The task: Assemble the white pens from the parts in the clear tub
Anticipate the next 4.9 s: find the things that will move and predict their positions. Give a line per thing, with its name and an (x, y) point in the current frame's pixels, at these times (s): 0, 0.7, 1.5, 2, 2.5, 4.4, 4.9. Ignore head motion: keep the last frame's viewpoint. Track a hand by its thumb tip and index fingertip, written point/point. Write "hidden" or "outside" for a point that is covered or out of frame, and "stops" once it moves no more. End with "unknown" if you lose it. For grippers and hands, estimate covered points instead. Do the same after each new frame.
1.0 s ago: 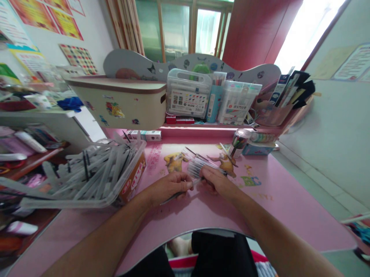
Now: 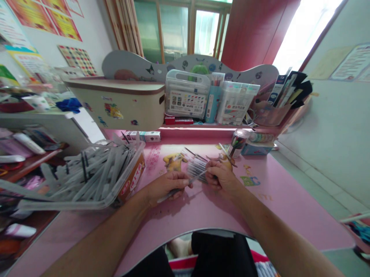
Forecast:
bunch of white pens: (198, 170) (198, 170) (198, 170) (203, 166) (201, 169) (195, 179) (200, 182)
translucent white pen: (176, 191) (178, 177) (184, 197) (184, 197) (171, 166) hidden hidden
thin black pen refill: hidden (194, 169) (187, 205) (190, 205) (171, 196) hidden hidden
left hand: (190, 183)/(191, 187) (190, 170)/(191, 164) (192, 180)/(197, 180) (194, 184)/(196, 179) (186, 170)/(186, 167) (130, 155)/(134, 148) (191, 171)/(195, 165)
right hand: (206, 171)/(211, 170) (208, 162)/(214, 167) (212, 159)/(205, 167) (212, 166)/(193, 177) (207, 170)/(209, 160) (200, 179)/(199, 170) (206, 174)/(205, 172)

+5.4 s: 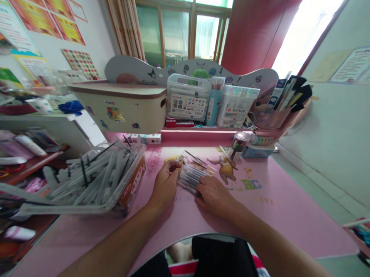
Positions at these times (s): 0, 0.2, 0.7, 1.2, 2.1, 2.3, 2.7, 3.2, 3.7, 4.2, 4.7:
bunch of white pens: (192, 179) (194, 178) (200, 183) (196, 177) (198, 182) stops
translucent white pen: hidden hidden hidden hidden (176, 168) (186, 183) (195, 189) (186, 193) (186, 194) (186, 193) (186, 190)
left hand: (178, 173)/(180, 167) (190, 189)/(197, 182) (194, 180)/(195, 178) (196, 179)/(195, 180) (185, 169)/(186, 172) (193, 175)/(196, 171) (201, 189)/(207, 187) (196, 185)/(203, 189) (194, 186)/(203, 192) (195, 185)/(202, 191) (194, 184)/(201, 188)
right hand: (198, 196)/(199, 197) (200, 191)/(199, 191) (206, 170)/(199, 169) (198, 184)/(190, 186) (205, 173)/(200, 174) (204, 169)/(203, 174) (207, 165)/(210, 181) (204, 172)/(205, 180) (203, 173)/(210, 184) (202, 176)/(207, 181) (205, 173)/(207, 173)

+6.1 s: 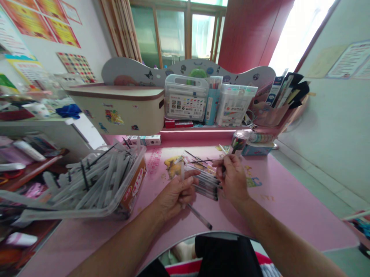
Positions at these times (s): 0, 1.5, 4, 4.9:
bunch of white pens: (204, 183) (194, 173) (192, 180) (196, 176)
translucent white pen: (183, 181) (186, 193) hidden hidden
thin black pen refill: (203, 161) (191, 194) hidden hidden
left hand: (196, 180)/(197, 174) (188, 177)/(191, 174) unknown
right hand: (225, 155)/(226, 161) (208, 179)/(193, 175) (197, 193)/(191, 188) (196, 182)/(191, 181)

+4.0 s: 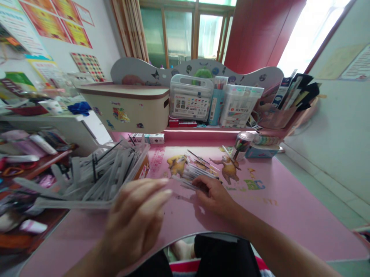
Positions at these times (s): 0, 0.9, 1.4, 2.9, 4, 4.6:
bunch of white pens: (193, 178) (197, 175) (200, 177) (203, 179) stops
translucent white pen: hidden hidden (192, 175) (191, 195) (190, 194) (186, 190)
right hand: (198, 192)/(192, 187) (197, 181)/(192, 180) (195, 181)/(187, 182) (206, 170)/(209, 182) unknown

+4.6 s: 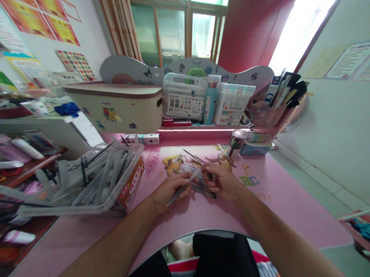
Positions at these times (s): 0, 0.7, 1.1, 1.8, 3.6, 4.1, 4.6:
bunch of white pens: (198, 181) (198, 181) (198, 181) (190, 176) (196, 174) (192, 178) (192, 178)
translucent white pen: (182, 189) (181, 190) (180, 190) (175, 178) (179, 182) (134, 160) (78, 132)
thin black pen refill: hidden hidden (206, 167) (180, 165) (185, 190) (139, 177) (86, 162)
left hand: (190, 180)/(197, 182) (192, 182)/(201, 182) (186, 187)/(193, 181) (177, 164)/(179, 165) (189, 177)/(188, 171) unknown
right hand: (205, 169)/(205, 171) (199, 173)/(203, 175) (216, 156)/(221, 159) (189, 182)/(194, 182) (202, 179)/(197, 163) (204, 178)/(197, 165) (202, 179)/(195, 169)

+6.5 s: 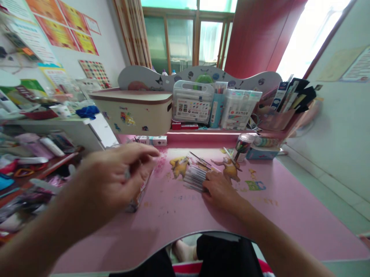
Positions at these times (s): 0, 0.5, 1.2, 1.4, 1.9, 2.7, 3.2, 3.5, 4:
bunch of white pens: (196, 179) (208, 180) (200, 177) (200, 177) (198, 177) (201, 175) stops
translucent white pen: hidden hidden hidden (194, 170) (186, 163) (196, 195) (196, 190) stops
left hand: (149, 168)/(152, 154) (196, 183)/(202, 185) (204, 173)/(204, 177) (202, 172)/(203, 176) (195, 166)/(196, 173) (204, 193)/(215, 191) (203, 189)/(211, 189) (203, 188)/(210, 190) (202, 183)/(208, 189)
right hand: (205, 191)/(205, 193) (208, 175)/(210, 182) (201, 186)/(198, 184) (199, 180)/(197, 185) (199, 179)/(194, 177) (207, 175)/(210, 182) (206, 173)/(209, 178) (207, 175)/(208, 180) (208, 171)/(208, 176)

